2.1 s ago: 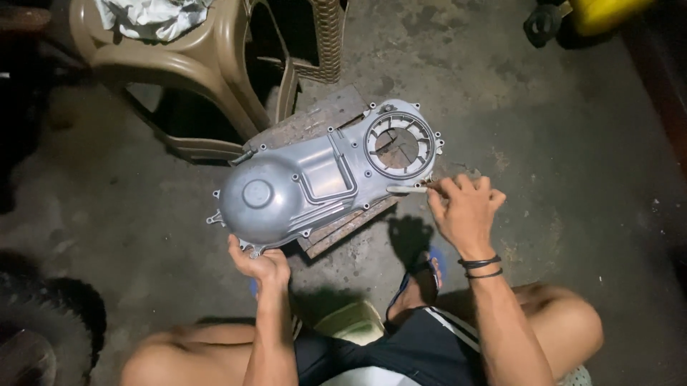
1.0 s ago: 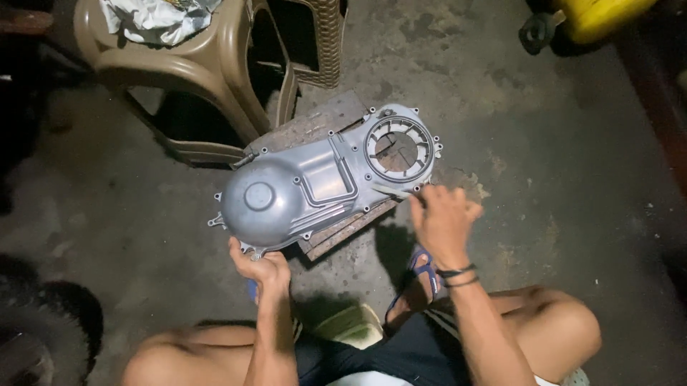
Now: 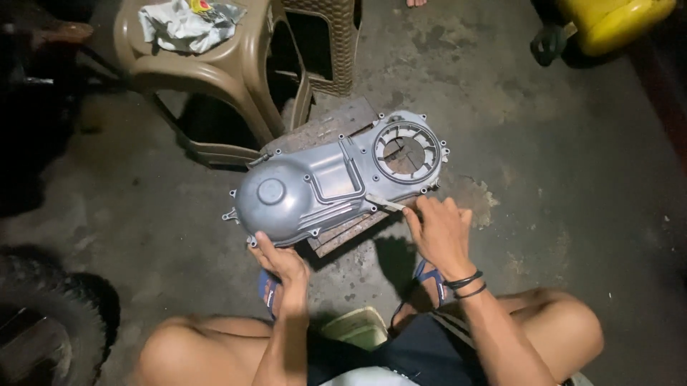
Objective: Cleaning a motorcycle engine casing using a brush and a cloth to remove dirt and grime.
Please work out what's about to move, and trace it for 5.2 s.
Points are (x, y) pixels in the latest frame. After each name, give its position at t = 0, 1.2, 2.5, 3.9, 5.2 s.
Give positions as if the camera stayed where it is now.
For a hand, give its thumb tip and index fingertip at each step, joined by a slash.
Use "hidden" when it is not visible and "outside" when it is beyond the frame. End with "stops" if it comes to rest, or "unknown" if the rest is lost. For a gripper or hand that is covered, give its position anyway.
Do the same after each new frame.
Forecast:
silver engine casing cover: (335, 181) (314, 168) stops
white toothbrush: (401, 208) (361, 177) (370, 165) (336, 182) (377, 177)
left hand: (254, 229)/(248, 227) (195, 186)/(224, 205) (198, 189)/(221, 201) (198, 194)/(223, 197) (201, 198)/(225, 204)
right hand: (404, 209)/(418, 217) (371, 175)/(368, 175) (378, 166)/(375, 161) (345, 181)/(346, 176) (384, 178)/(392, 174)

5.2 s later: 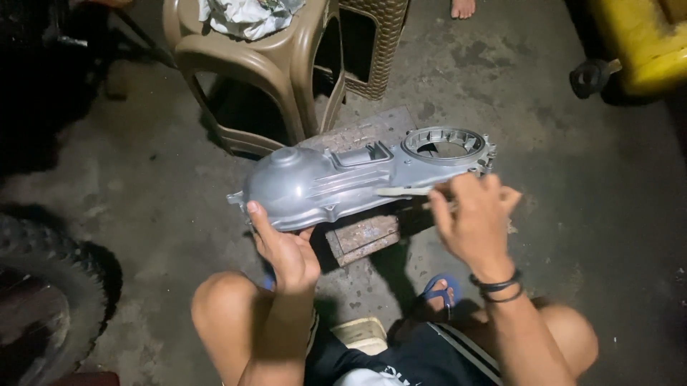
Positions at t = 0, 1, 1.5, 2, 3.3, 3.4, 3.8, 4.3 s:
silver engine casing cover: (360, 179) (355, 179) (357, 179) (359, 184) (359, 195) stops
white toothbrush: (423, 192) (449, 173) (454, 167) (475, 178) (426, 208) (425, 212) (418, 200) (410, 196)
left hand: (246, 193)/(260, 200) (243, 191)/(250, 197) (244, 212)/(262, 193) (255, 220)/(267, 201) (274, 246)/(285, 232) stops
right hand: (431, 193)/(439, 191) (460, 170)/(470, 176) (472, 170)/(470, 158) (499, 182)/(506, 176) (432, 221)/(439, 215) (430, 224)/(438, 219) (422, 209)/(431, 206) (418, 208)/(421, 199)

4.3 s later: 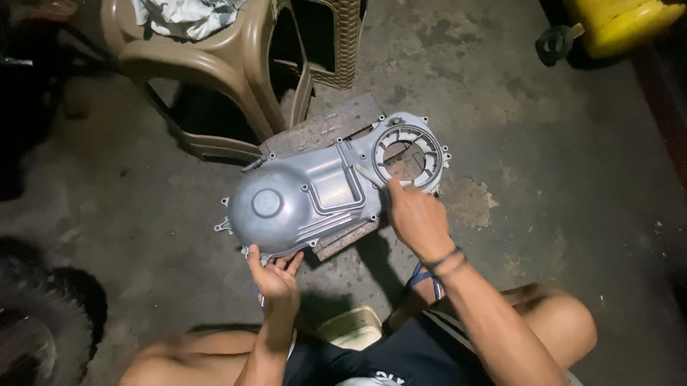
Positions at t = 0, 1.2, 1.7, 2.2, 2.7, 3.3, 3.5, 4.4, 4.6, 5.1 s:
white toothbrush: (384, 187) (423, 204) (438, 192) (411, 213) (429, 198) (406, 213) (424, 202) (422, 205) (418, 205) (399, 198)
right hand: (393, 198)/(396, 188) (427, 209)/(432, 202) (446, 195)/(454, 191) (417, 215)/(425, 215) (438, 203)/(448, 203) (419, 213)/(427, 215) (427, 203)/(439, 210) (427, 209)/(441, 216) (423, 207)/(434, 214) (403, 202)/(416, 199)

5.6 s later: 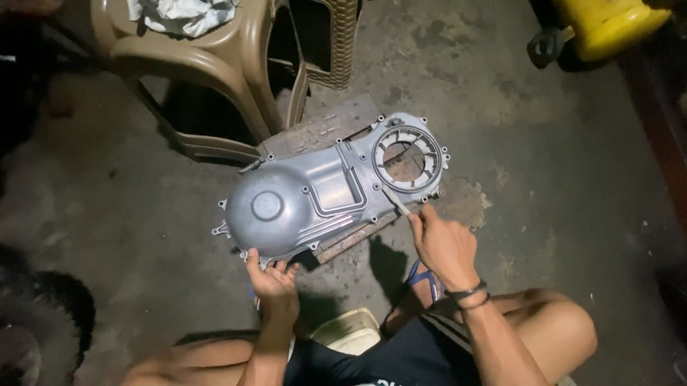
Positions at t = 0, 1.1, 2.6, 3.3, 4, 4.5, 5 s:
white toothbrush: (407, 213) (380, 202) (416, 204) (391, 232) (406, 223) (411, 225) (417, 224)
right hand: (415, 217)/(428, 224) (385, 201)/(396, 206) (425, 217)/(408, 213) (401, 251)/(396, 233) (417, 241)/(413, 222) (418, 242)/(414, 225) (421, 239)/(422, 225)

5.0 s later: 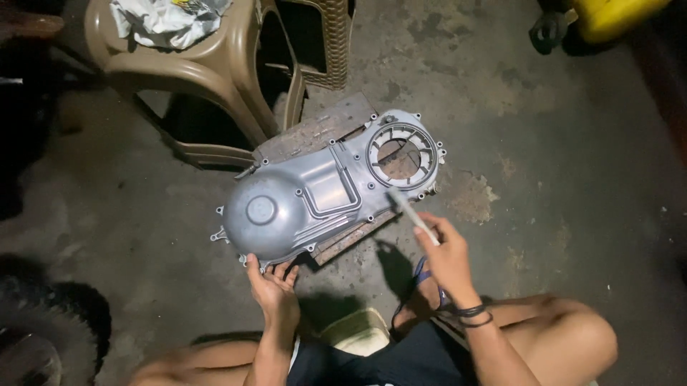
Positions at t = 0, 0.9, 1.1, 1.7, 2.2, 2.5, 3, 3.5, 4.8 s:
white toothbrush: (414, 218) (404, 220) (351, 251) (327, 238) (338, 246) (347, 247) (348, 248) (347, 246) (340, 234)
left hand: (250, 259)/(265, 250) (335, 286)/(336, 274) (361, 276)/(368, 254) (334, 258)/(341, 257) (344, 263)/(351, 261) (353, 263)/(359, 263) (351, 266)/(358, 264) (352, 265)/(358, 263) (339, 254)/(340, 251)
right hand: (418, 234)/(419, 218) (417, 243)/(418, 216) (369, 274)/(378, 241) (381, 238)/(379, 201) (409, 233)/(406, 197) (399, 231)/(396, 193) (407, 233)/(399, 203) (392, 237)/(383, 205) (381, 236)/(373, 201)

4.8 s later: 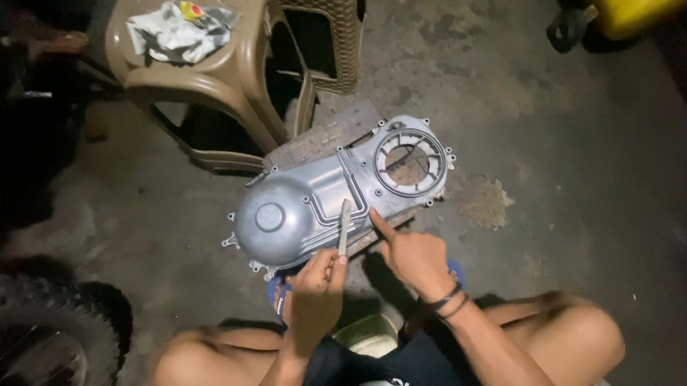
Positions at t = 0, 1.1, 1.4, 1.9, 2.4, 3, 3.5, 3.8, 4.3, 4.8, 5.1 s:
white toothbrush: (342, 242) (310, 150) (307, 146) (301, 149) stops
left hand: (340, 262)/(342, 260) (302, 156)/(302, 146) (296, 142)/(292, 134) (303, 266)/(298, 249) (213, 225)/(194, 203) (232, 218)/(215, 201) (230, 215)/(213, 200) (231, 217)/(214, 202) (238, 228)/(221, 208) (243, 225)/(227, 206) (244, 225)/(229, 205)
right hand: (385, 245)/(377, 209) (402, 232)/(389, 208) (405, 231)/(392, 204) (403, 241)/(393, 213) (423, 229)/(405, 200) (407, 233)/(390, 199) (381, 213)/(373, 182) (379, 206)/(371, 177) (401, 233)/(374, 204) (377, 213)/(358, 191) (383, 230)/(365, 209)

